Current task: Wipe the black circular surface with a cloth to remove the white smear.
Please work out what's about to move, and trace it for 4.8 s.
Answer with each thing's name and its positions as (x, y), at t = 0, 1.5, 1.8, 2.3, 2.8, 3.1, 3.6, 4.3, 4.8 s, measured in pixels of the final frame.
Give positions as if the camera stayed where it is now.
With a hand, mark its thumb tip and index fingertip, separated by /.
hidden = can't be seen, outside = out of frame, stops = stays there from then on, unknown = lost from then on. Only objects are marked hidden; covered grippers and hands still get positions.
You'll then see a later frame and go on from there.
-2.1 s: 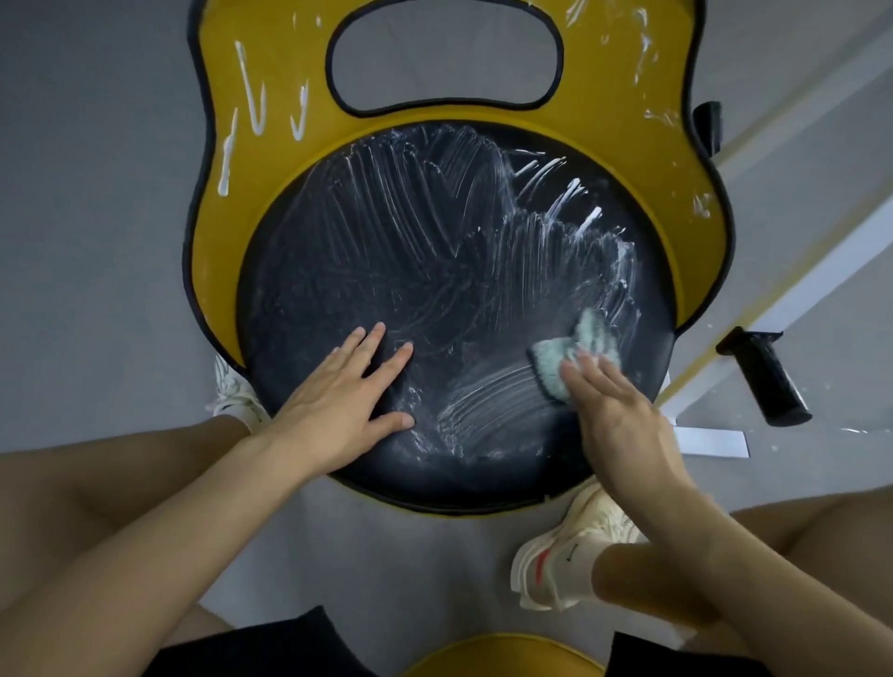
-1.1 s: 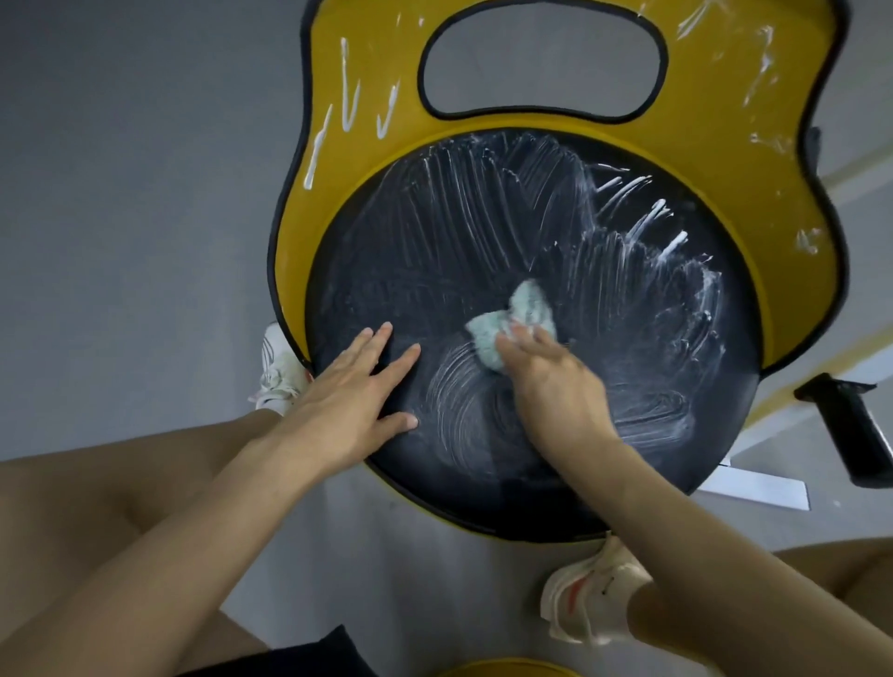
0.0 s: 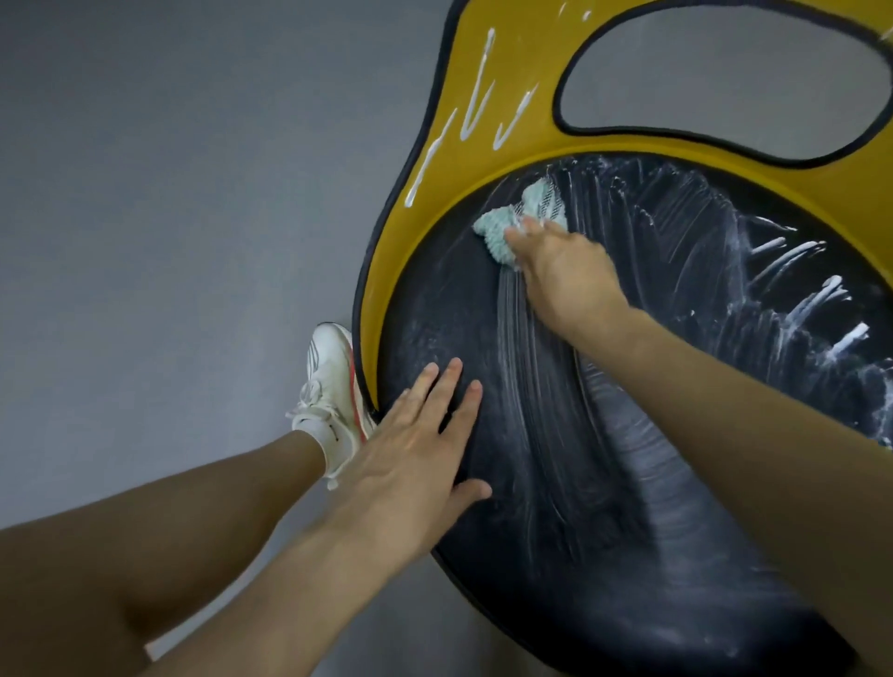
light green cleaning cloth: (520, 223) (490, 265) (486, 208) (567, 303) (547, 184) (535, 203) (538, 175) (470, 216) (463, 210)
left hand: (495, 465)/(478, 360) (508, 391)/(473, 293) (513, 390)/(478, 293) (517, 368)/(489, 268) (530, 323)/(513, 233) (514, 335)/(498, 245) (506, 340)/(489, 248) (488, 366)/(470, 275) (474, 397)/(459, 318)
right hand: (540, 263)/(518, 234) (516, 314)/(483, 280) (509, 241)/(478, 212) (588, 365)/(559, 317) (562, 217)/(551, 207) (558, 229)/(535, 217) (554, 202)/(529, 177) (493, 242)/(457, 220) (482, 228)/(456, 214)

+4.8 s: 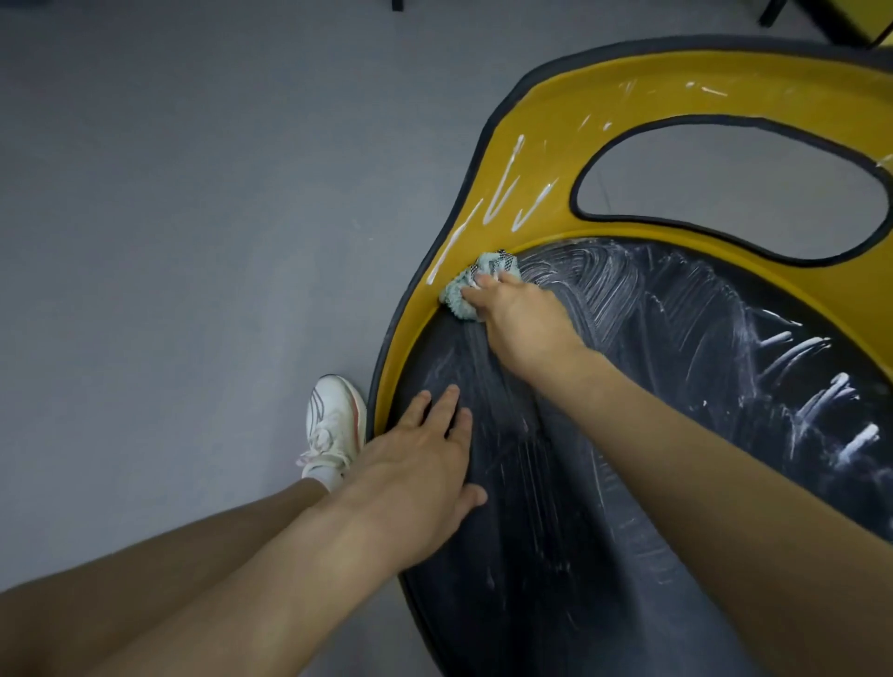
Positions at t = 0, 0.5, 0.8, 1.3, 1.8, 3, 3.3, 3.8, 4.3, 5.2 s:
light green cleaning cloth: (480, 286) (516, 388) (511, 377) (516, 274) (566, 445) (616, 335) (653, 457) (673, 322) (733, 291) (794, 330)
left hand: (486, 483)/(473, 396) (486, 479)/(473, 382) (478, 479)/(465, 377) (480, 473)/(469, 370) (498, 464)/(482, 360) (543, 462)/(541, 361) (604, 449)/(595, 353) (604, 440)/(602, 344) (671, 461)/(663, 368) (744, 452)/(739, 357)
right hand: (498, 305)/(472, 288) (528, 440)/(501, 402) (530, 440)/(502, 397) (538, 314)/(512, 282) (600, 515)/(564, 457) (635, 385)/(611, 347) (683, 554)/(652, 478) (696, 366)/(666, 338) (752, 334)/(722, 307) (806, 375)/(779, 345)

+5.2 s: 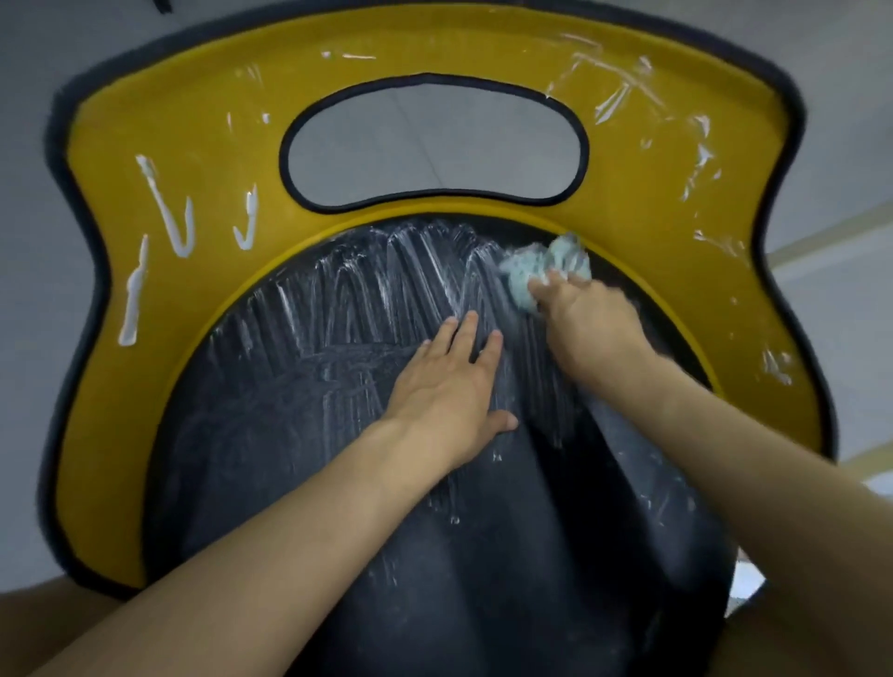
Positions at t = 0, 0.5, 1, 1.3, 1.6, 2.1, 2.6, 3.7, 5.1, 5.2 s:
light green cleaning cloth: (546, 272) (557, 257) (603, 378) (576, 277) (645, 418) (601, 285) (623, 348) (628, 538) (563, 299) (546, 256)
left hand: (516, 409)/(497, 316) (536, 407)/(515, 318) (558, 415)/(539, 320) (551, 419)/(535, 330) (569, 437)/(555, 343) (574, 437)/(562, 344) (576, 452)/(571, 363) (557, 502)/(565, 401) (509, 448)/(520, 356) (492, 447)/(502, 357)
right hand: (564, 312)/(541, 289) (577, 293)/(555, 269) (624, 424)/(591, 384) (591, 309)/(569, 279) (649, 471)/(628, 426) (610, 318)/(599, 300) (638, 391)/(614, 343) (625, 642)/(608, 549) (580, 327)/(550, 309) (561, 278)/(536, 259)

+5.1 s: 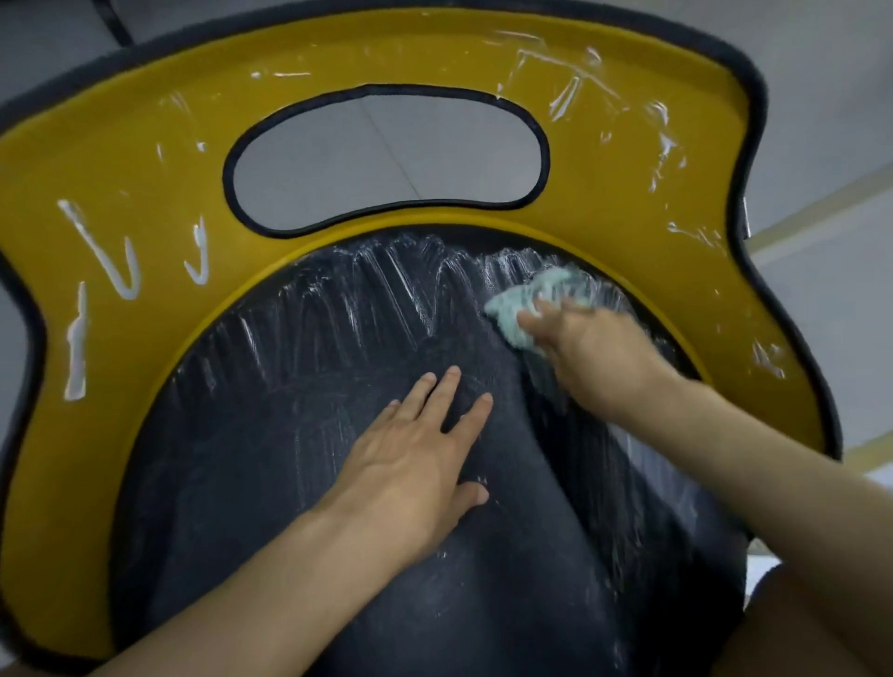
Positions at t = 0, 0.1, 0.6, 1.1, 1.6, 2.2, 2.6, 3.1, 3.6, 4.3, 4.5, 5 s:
light green cleaning cloth: (537, 306) (517, 262) (461, 303) (414, 343) (372, 359) (314, 369) (241, 319) (194, 349) (290, 387) (309, 332) (314, 272) (342, 254)
left hand: (491, 471)/(495, 372) (472, 471)/(476, 374) (413, 479)/(409, 379) (375, 484)/(366, 385) (350, 478)/(333, 383) (308, 499)/(292, 402) (263, 523)/(241, 427) (249, 547)/(235, 452) (273, 541)/(255, 442) (290, 483)/(268, 396) (299, 471)/(279, 390) (325, 462)/(309, 380)
right hand: (557, 334)/(525, 317) (534, 283)/(508, 266) (492, 323)/(459, 301) (436, 373)/(404, 342) (394, 399)/(358, 357) (345, 411)/(303, 379) (271, 345)/(239, 324) (220, 370)/(197, 359) (319, 431)/(285, 411) (327, 360)/(311, 354) (330, 298)/(320, 292) (361, 278)/(351, 274)

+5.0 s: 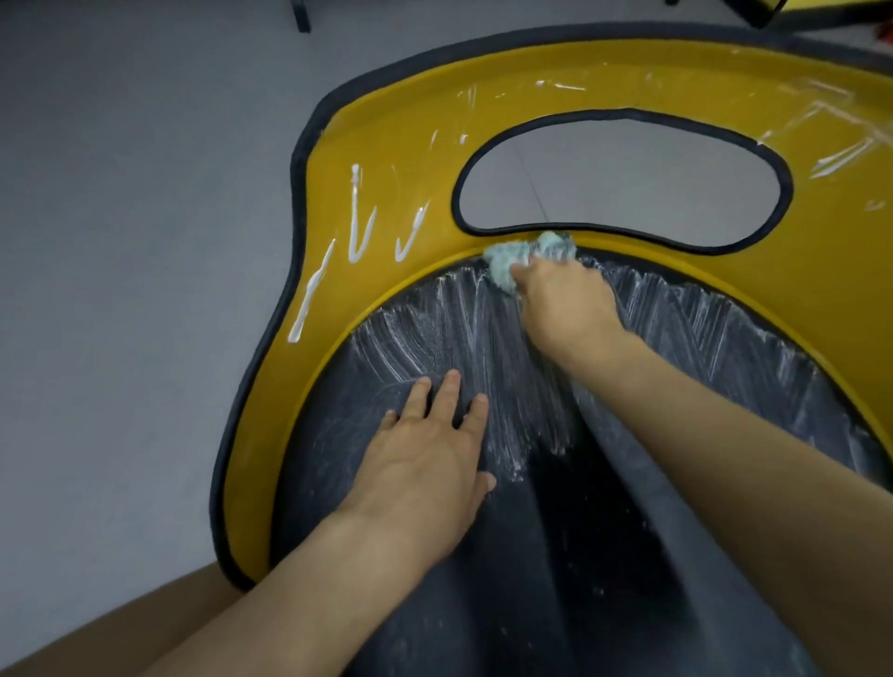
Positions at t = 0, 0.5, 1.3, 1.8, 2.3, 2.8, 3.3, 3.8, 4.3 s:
light green cleaning cloth: (529, 262) (635, 347) (704, 296) (768, 348) (848, 489) (855, 448) (834, 624) outside (496, 628)
left hand: (492, 463)/(485, 377) (575, 450)/(572, 365) (669, 471)/(670, 385) (699, 494)/(702, 404) (700, 559)/(703, 458) (738, 582)/(755, 482) (681, 661)/(708, 555) outside/(545, 645) outside/(417, 584)
right hand: (543, 290)/(529, 283) (650, 385)/(623, 365) (723, 324)/(698, 306) (785, 378)/(754, 359) (861, 515)/(828, 495) (886, 495)/(843, 459) outside/(815, 612) outside outside/(479, 650)

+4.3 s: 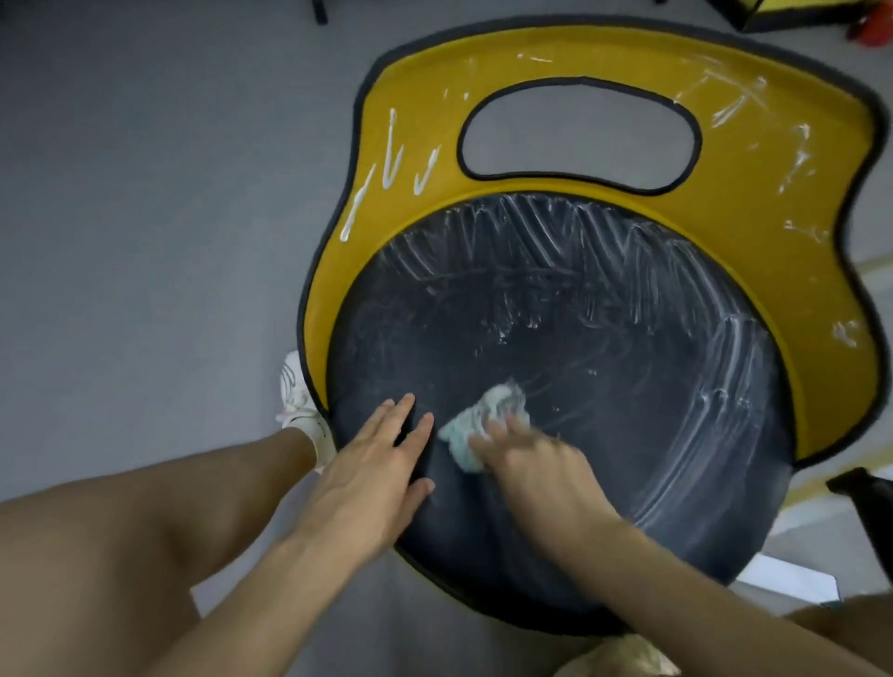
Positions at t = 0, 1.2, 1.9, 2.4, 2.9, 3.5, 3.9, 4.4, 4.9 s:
light green cleaning cloth: (484, 426) (440, 328) (452, 339) (450, 331) (449, 352) (456, 359) (474, 364) (485, 357) (477, 340)
left hand: (436, 466)/(431, 392) (431, 398)/(413, 334) (430, 313)/(436, 307) (402, 295)/(408, 293) (411, 326)/(405, 346) (457, 361)/(444, 364) (384, 312)/(375, 320) (431, 303)/(429, 307) (458, 342)/(461, 334)
right hand: (507, 475)/(472, 438) (466, 373)/(438, 343) (454, 315)/(441, 299) (469, 303)/(470, 306) (480, 401)/(474, 406) (469, 367)/(485, 368) (564, 389)/(576, 386) (531, 330)/(545, 339) (496, 367)/(499, 366)

